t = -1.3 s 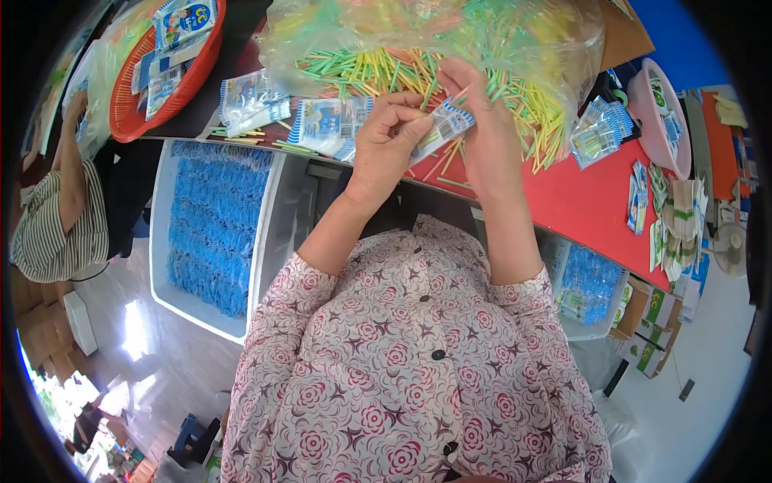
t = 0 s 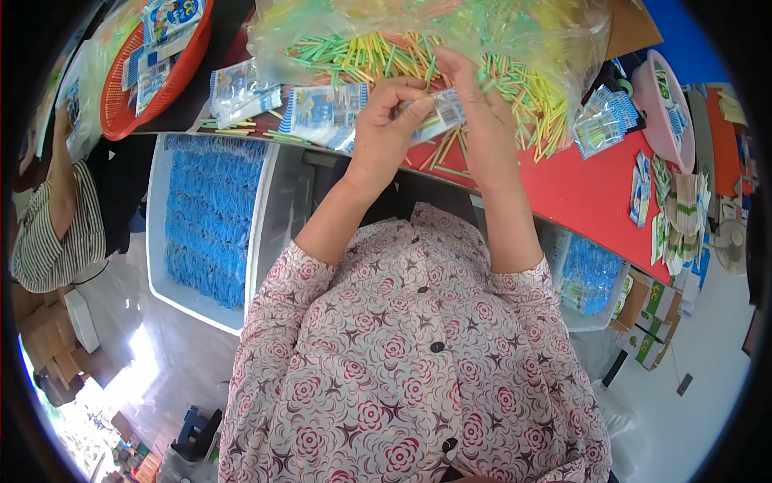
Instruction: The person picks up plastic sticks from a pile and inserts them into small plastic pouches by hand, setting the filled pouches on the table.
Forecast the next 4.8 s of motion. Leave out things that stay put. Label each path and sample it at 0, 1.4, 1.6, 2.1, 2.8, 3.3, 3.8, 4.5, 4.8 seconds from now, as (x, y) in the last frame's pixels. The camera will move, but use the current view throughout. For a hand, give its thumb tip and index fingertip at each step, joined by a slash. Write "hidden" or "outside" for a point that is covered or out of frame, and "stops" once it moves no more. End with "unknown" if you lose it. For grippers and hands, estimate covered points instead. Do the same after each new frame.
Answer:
clear pouch with blue striped ends: (435, 116) (438, 98) (439, 97) (451, 104) (437, 114) (384, 84) (397, 90) (415, 95) (432, 103)
few green plastic sticks: (480, 87) (475, 67) (477, 65) (480, 66) hidden hidden hidden hidden hidden
few orange and yellow plastic sticks: hidden hidden hidden hidden hidden hidden (451, 93) (477, 89) (500, 88)
left hand: (428, 101)/(425, 96) (421, 89)/(424, 93) (412, 90)/(415, 94) (419, 101)/(424, 100) (429, 95)/(430, 89) (378, 68)/(382, 61) (393, 81)/(398, 68) (410, 93)/(418, 83) (422, 103)/(433, 96)
right hand: (474, 68)/(453, 49) (458, 79)/(454, 46) (476, 67)/(469, 47) (498, 66)/(498, 46) (474, 66)/(469, 46) (449, 133)/(439, 121) (455, 119)/(456, 109) (476, 94)/(473, 91) (510, 79)/(499, 78)

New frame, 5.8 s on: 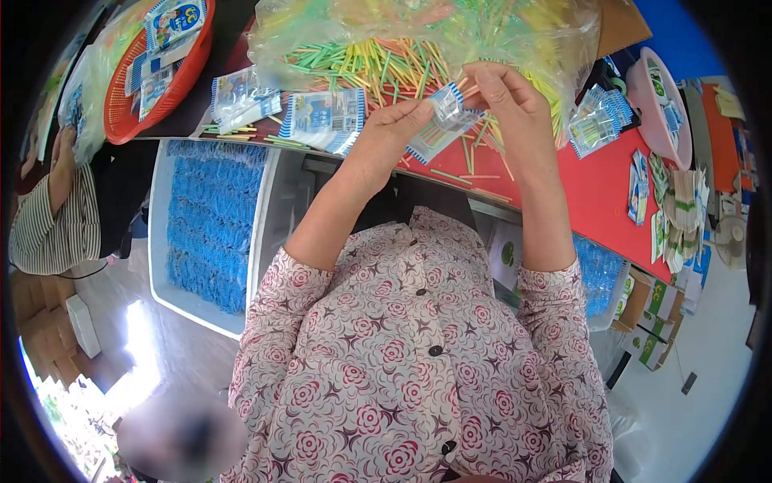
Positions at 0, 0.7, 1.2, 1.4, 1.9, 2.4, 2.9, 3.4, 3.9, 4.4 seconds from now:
clear pouch with blue striped ends: (443, 123) (447, 101) (563, 128) (611, 139) (595, 120) (589, 124) stops
clear pouch with blue striped ends: (323, 116) (323, 116) (323, 116) (323, 116) (323, 116) (322, 115) (335, 113) (398, 128) (358, 122) (283, 130)
left hand: (428, 104)/(442, 106) (430, 95)/(442, 92) (435, 113)/(439, 94) (369, 111)/(374, 94) (324, 121)/(325, 109) (331, 110)/(328, 98) (358, 110)/(358, 103) (394, 118)/(392, 107) (369, 125)/(368, 122) (327, 123)/(322, 121)
right hand: (475, 79)/(464, 70) (468, 95)/(475, 64) (558, 136)/(554, 124) (604, 145)/(601, 139) (591, 131)/(601, 128) (598, 141)/(619, 137) (428, 122)/(419, 113) (433, 121)/(427, 118) (411, 93)/(406, 112) (361, 43)/(380, 39)

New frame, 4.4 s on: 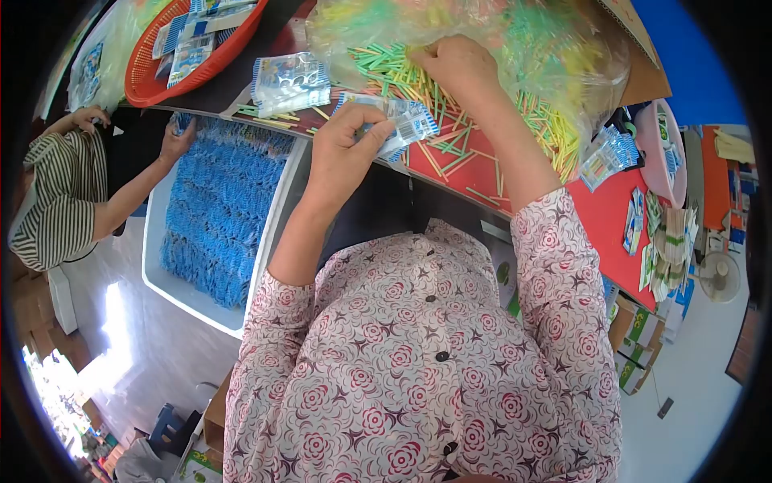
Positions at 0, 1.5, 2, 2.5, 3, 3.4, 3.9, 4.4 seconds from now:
clear pouch with blue striped ends: (398, 128) (458, 83) (511, 95) (518, 95) (488, 107) (494, 119) (498, 138) (502, 136)
bunch of yellow plastic sticks: hidden (479, 86) (478, 117) (475, 118) (531, 109) (532, 114) (582, 126) (563, 132)
left hand: (388, 128)/(383, 124) (431, 83)/(437, 91) (485, 87)/(489, 97) (489, 83)/(490, 92) (464, 97)/(471, 101) (469, 115)/(474, 116) (470, 133)/(469, 127) (467, 130)/(464, 125)
right hand: (422, 56)/(437, 56) (474, 106)/(475, 104) (464, 116)/(467, 132) (458, 117)/(461, 131) (532, 89)/(513, 94) (529, 101)/(505, 108) (595, 111)/(568, 102) (553, 124)/(526, 127)

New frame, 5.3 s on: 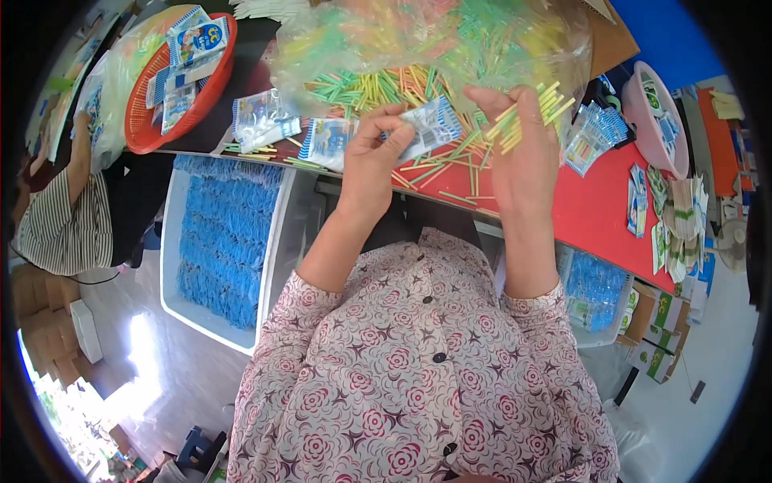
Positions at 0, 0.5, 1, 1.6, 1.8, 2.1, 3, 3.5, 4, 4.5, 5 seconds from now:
clear pouch with blue striped ends: (425, 129) (435, 137) (431, 137) (437, 144) (436, 141) (436, 139) (442, 133) (440, 123) (437, 117) (438, 129) (444, 148)
bunch of yellow plastic sticks: (528, 116) (506, 109) (495, 109) (499, 106) (497, 109) (490, 114) (498, 93) (440, 133) (439, 126) hidden hidden
left hand: (408, 131)/(404, 129) (419, 139)/(416, 137) (422, 139)/(418, 137) (423, 145)/(421, 142) (422, 142)/(421, 140) (420, 139)/(420, 138) (420, 123)/(428, 127) (420, 117)/(427, 120) (424, 109)/(430, 110) (424, 119)/(437, 118) (425, 122)/(444, 133)
right hand: (527, 94)/(492, 96) (509, 89)/(478, 89) (499, 89)/(471, 92) (509, 86)/(480, 81) (500, 90)/(468, 88) (481, 100)/(448, 97) (479, 83)/(456, 86) (472, 81)/(451, 79) (482, 81)/(469, 73) (493, 109)/(486, 96) (474, 118)/(465, 103)

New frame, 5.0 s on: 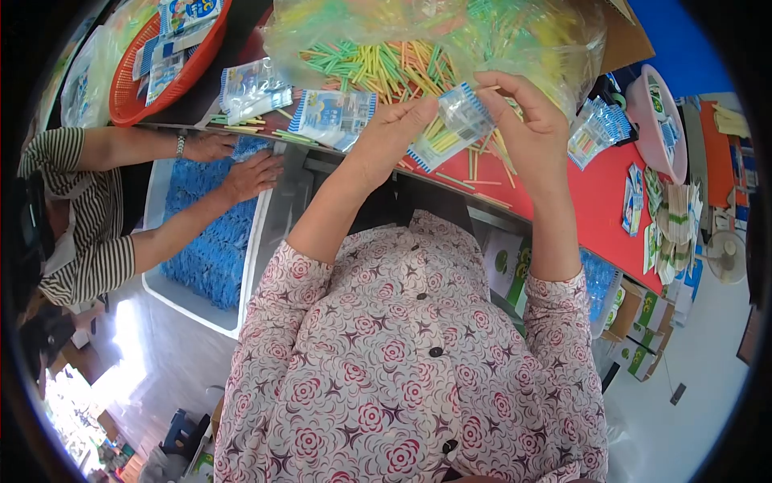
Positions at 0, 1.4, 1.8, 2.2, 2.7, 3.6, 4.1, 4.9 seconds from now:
clear pouch with blue striped ends: (449, 127) (452, 105) (456, 109) (396, 81) (417, 97) (447, 120) (451, 127) (453, 119)
few green and yellow plastic sticks: hidden hidden hidden hidden (454, 118) (507, 91) (484, 100) hidden
left hand: (430, 98)/(449, 111) (454, 120)/(457, 109) (448, 119)/(451, 112) (396, 87)/(405, 77) (393, 90)/(411, 90) (425, 108)/(442, 115) (430, 114)/(443, 121) (430, 105)/(447, 113)
right hand: (485, 98)/(477, 81) (473, 108)/(473, 82) (466, 117)/(461, 110) (439, 150)/(436, 139) (454, 123)/(454, 118) (527, 89)/(539, 64) (489, 103)/(491, 80) (476, 110)/(481, 84)

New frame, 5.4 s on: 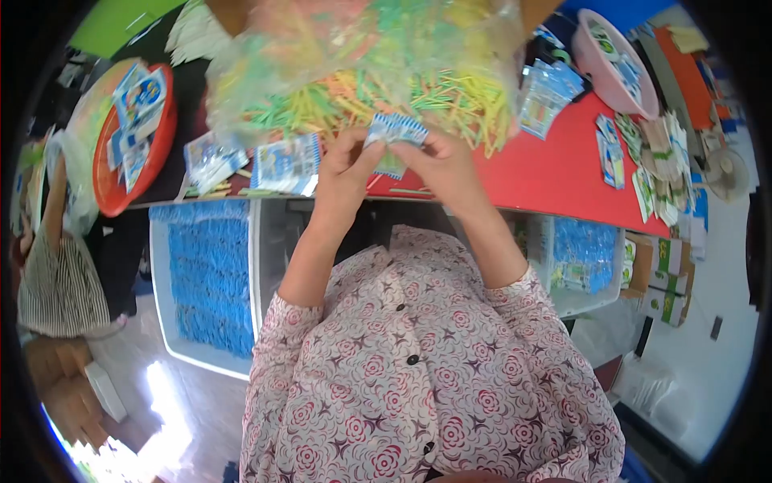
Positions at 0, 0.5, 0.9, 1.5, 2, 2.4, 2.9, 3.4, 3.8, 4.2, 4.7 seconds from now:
clear pouch with blue striped ends: (391, 145) (542, 112) stops
pink plastic stick: hidden hidden hidden hidden hidden hidden (399, 110) (404, 96) (380, 154) (380, 181) (416, 180)
left hand: (379, 145)/(384, 132) (308, 156)/(311, 144) (297, 171)/(294, 157) (304, 159)/(302, 147) (301, 157)/(299, 147) (298, 156)/(297, 147) (297, 155)/(295, 148) (297, 156)/(296, 149) (312, 162)/(309, 154) (370, 187)/(368, 179) (385, 175)/(384, 169)
right hand: (400, 149)/(395, 135) (549, 114)/(546, 110) (542, 126)/(554, 114) (517, 129)/(515, 115) (403, 119)/(403, 111) (394, 121)/(397, 114) (404, 118)/(405, 114) (413, 110)/(403, 114) (405, 155)/(399, 154) (396, 179)/(390, 174) (443, 184)/(442, 183)

